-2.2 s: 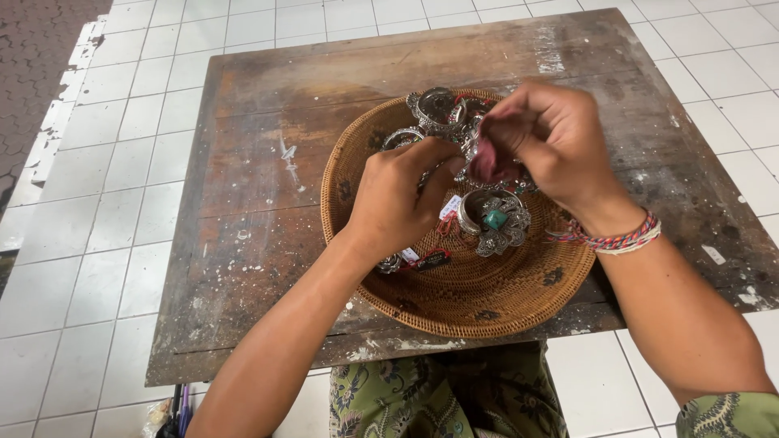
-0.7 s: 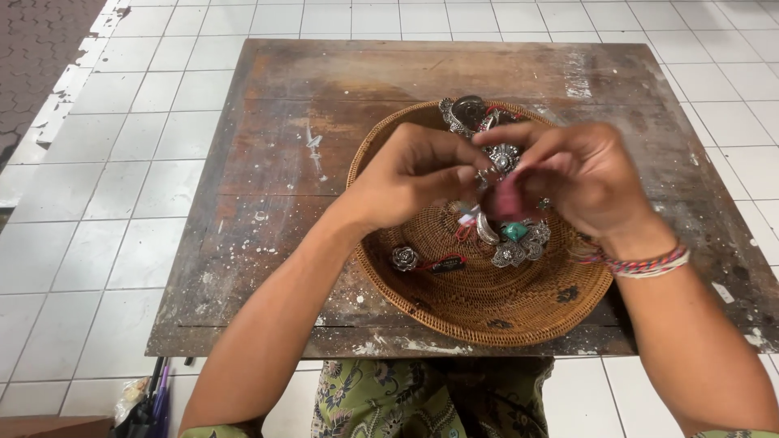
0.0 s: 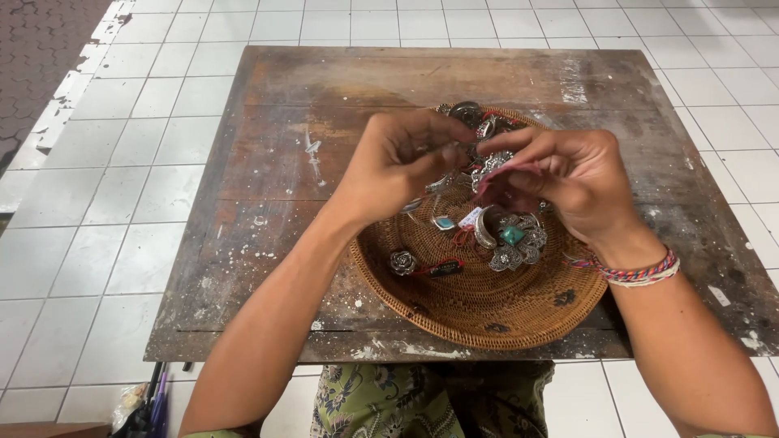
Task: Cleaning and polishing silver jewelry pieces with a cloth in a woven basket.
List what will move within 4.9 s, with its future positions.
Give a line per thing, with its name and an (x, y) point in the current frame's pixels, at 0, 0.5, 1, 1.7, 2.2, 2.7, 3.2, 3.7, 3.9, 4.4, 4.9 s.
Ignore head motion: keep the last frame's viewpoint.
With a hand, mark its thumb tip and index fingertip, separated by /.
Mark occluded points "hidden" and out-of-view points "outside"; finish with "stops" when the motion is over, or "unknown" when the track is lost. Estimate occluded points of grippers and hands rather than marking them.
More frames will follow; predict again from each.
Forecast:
maroon polishing cloth: (502, 185) (496, 201) (499, 208) (509, 167) (494, 190) (488, 184) (493, 248) (494, 211) (497, 201) (489, 211) (478, 228)
silver chain necklace with turquoise pendant: (446, 190) (455, 196) (456, 199) (448, 190) (464, 201) (442, 189) (452, 195) (463, 191) (469, 186) (464, 190) (452, 191)
left hand: (454, 155)/(472, 150) (462, 174)/(481, 163) (471, 169)/(483, 161) (461, 153)/(466, 141) (485, 177)/(493, 165) (443, 133)/(442, 122) (467, 139)/(462, 129) (473, 145)/(471, 133) (462, 141)/(459, 132) (472, 149)/(468, 140) (466, 138)/(464, 128)
right hand: (510, 178)/(509, 169) (494, 189)/(494, 179) (484, 187)/(491, 189) (500, 141)/(504, 137) (483, 188)/(489, 184) (488, 167)/(488, 165) (469, 224)/(453, 215) (478, 184)/(476, 181) (483, 177)/(484, 170) (476, 193)/(474, 199) (469, 205)/(461, 201)

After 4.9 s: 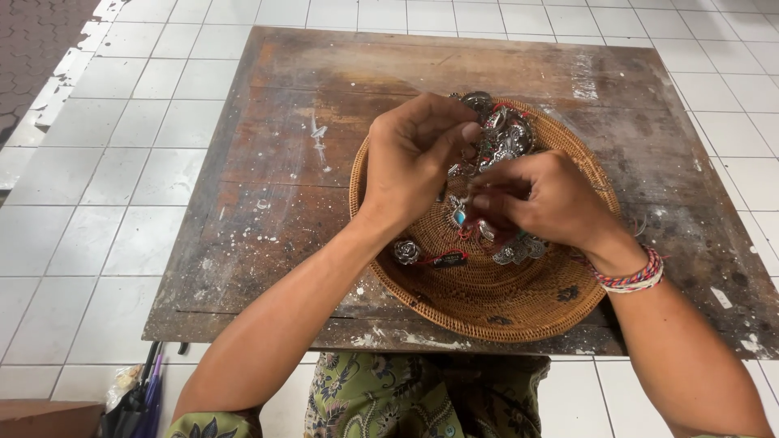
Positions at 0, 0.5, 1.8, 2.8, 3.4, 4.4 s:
maroon polishing cloth: (487, 219) (484, 209) (491, 209) (536, 168) (547, 173) (563, 183)
silver chain necklace with turquoise pendant: (463, 180) (490, 167) (465, 101) (435, 128) (452, 133) (460, 137)
left hand: (480, 126)/(479, 115) (504, 163)/(510, 150) (421, 22)/(423, 62) (376, 70)/(372, 65) (392, 109)/(391, 100) (397, 100)/(397, 112)
right hand: (478, 196)/(471, 191) (496, 183)/(508, 166) (488, 197)/(480, 204) (535, 154)/(526, 135) (552, 159)/(538, 135) (559, 169)/(540, 149)

